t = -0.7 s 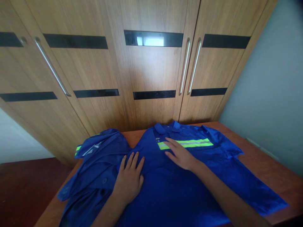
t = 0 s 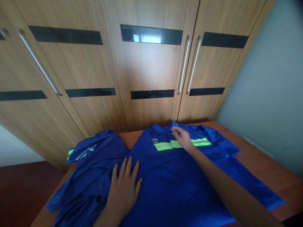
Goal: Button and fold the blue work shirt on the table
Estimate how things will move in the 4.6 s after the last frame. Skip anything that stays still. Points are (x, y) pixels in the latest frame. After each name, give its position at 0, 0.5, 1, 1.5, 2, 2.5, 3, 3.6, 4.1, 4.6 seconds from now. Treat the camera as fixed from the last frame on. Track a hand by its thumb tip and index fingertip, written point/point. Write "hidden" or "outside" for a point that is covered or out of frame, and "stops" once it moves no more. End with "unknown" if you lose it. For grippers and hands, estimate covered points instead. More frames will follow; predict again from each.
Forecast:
left hand: (139, 178)/(139, 163) (147, 184)/(154, 168) (148, 184)/(153, 167) (148, 184)/(153, 167) (148, 184)/(153, 168) (147, 184)/(153, 169) (147, 184)/(153, 168) (148, 184)/(153, 168) (148, 184)/(153, 168) (149, 187)/(153, 169)
right hand: (175, 135)/(175, 130) (221, 128)/(218, 133) (220, 132)/(212, 135) (205, 150)/(202, 137) (204, 154)/(200, 149) (212, 160)/(205, 150) (218, 162)/(210, 154) (231, 164)/(221, 156) (225, 144)/(218, 138) (205, 157)/(199, 147)

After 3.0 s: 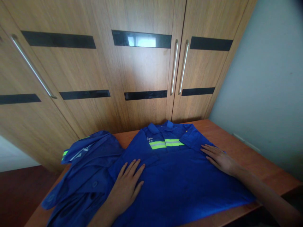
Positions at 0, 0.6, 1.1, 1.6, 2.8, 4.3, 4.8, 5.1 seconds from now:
bright blue work shirt with reflective stripe: (171, 173) (171, 173) (171, 173) (172, 174) (170, 170) (177, 186) (178, 186) (178, 178)
left hand: (141, 180)/(146, 165) (141, 181)/(146, 165) (141, 180)/(146, 165) (142, 183)/(146, 167) (143, 132)/(142, 133) (127, 196)/(145, 187) (162, 186)/(165, 168) (166, 178)/(165, 161)
right hand: (208, 158)/(201, 151) (220, 159)/(211, 152) (214, 141)/(208, 135) (196, 154)/(191, 145) (191, 130)/(190, 131) (238, 185)/(220, 171) (193, 166)/(191, 152) (190, 158)/(188, 146)

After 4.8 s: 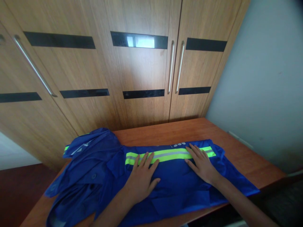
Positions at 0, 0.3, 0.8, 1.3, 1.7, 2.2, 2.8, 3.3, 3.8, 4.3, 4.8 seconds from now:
bright blue work shirt with reflective stripe: (173, 178) (173, 172) (174, 169) (172, 171) (171, 171) (175, 171) (179, 168) (151, 181) (150, 177) stops
left hand: (157, 178)/(160, 161) (161, 172)/(161, 156) (174, 198)/(177, 174) (146, 156)/(146, 146) (139, 162)/(139, 150) (175, 162)/(168, 147) (183, 180)/(176, 157) unknown
right hand: (187, 160)/(186, 148) (185, 153)/(184, 142) (186, 172)/(180, 157) (191, 145)/(189, 138) (194, 144)/(194, 137) (211, 140)/(209, 146) (203, 130)/(208, 130) (130, 159)/(134, 145) (155, 148)/(150, 143) (166, 144)/(166, 137) (161, 151)/(159, 141)

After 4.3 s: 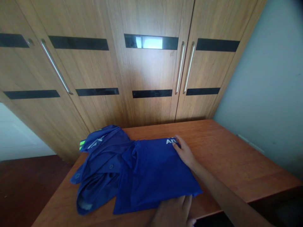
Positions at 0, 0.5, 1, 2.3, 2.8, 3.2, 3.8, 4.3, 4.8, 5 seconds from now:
left hand: (196, 225)/(192, 196) (165, 210)/(164, 195) (175, 212)/(175, 199) unknown
right hand: (174, 143)/(174, 136) (168, 149)/(166, 140) (168, 150)/(166, 140) (145, 145)/(140, 143) (143, 133)/(139, 133) (144, 134)/(140, 133) (182, 183)/(183, 158) (192, 192)/(184, 171) (193, 191)/(186, 170) (194, 190)/(188, 170)

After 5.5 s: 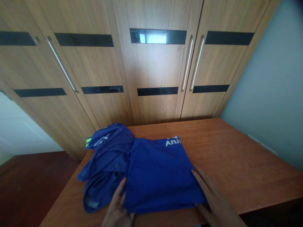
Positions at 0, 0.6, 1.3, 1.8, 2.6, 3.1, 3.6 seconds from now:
bright blue work shirt with reflective stripe: (162, 172) (164, 174) (176, 172) (179, 168) (197, 144) (203, 135) (203, 133)
crumpled darker blue work garment: (108, 161) (108, 161) (122, 161) (124, 158) (121, 154) stops
left hand: (123, 204)/(124, 182) (159, 163)/(157, 148) (166, 168)/(166, 152) (156, 164)/(152, 146) (142, 162)/(144, 150) stops
right hand: (202, 198)/(196, 173) (169, 159)/(167, 146) (183, 158)/(178, 144) (185, 159)/(182, 146) (199, 141)/(198, 134) (190, 137)/(195, 131) (193, 135)/(195, 129)

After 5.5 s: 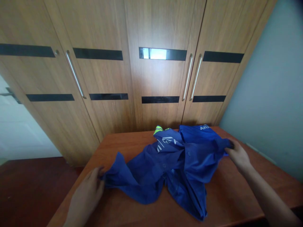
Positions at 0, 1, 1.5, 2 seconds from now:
crumpled darker blue work garment: (169, 165) (164, 163) (160, 168) (163, 163)
left hand: (101, 178)/(103, 169) (104, 145)/(105, 143) (107, 159)/(107, 155) (139, 190)/(152, 175)
right hand: (226, 148)/(223, 140) (227, 147)/(219, 141) (219, 161)/(209, 155) (204, 190)/(193, 192)

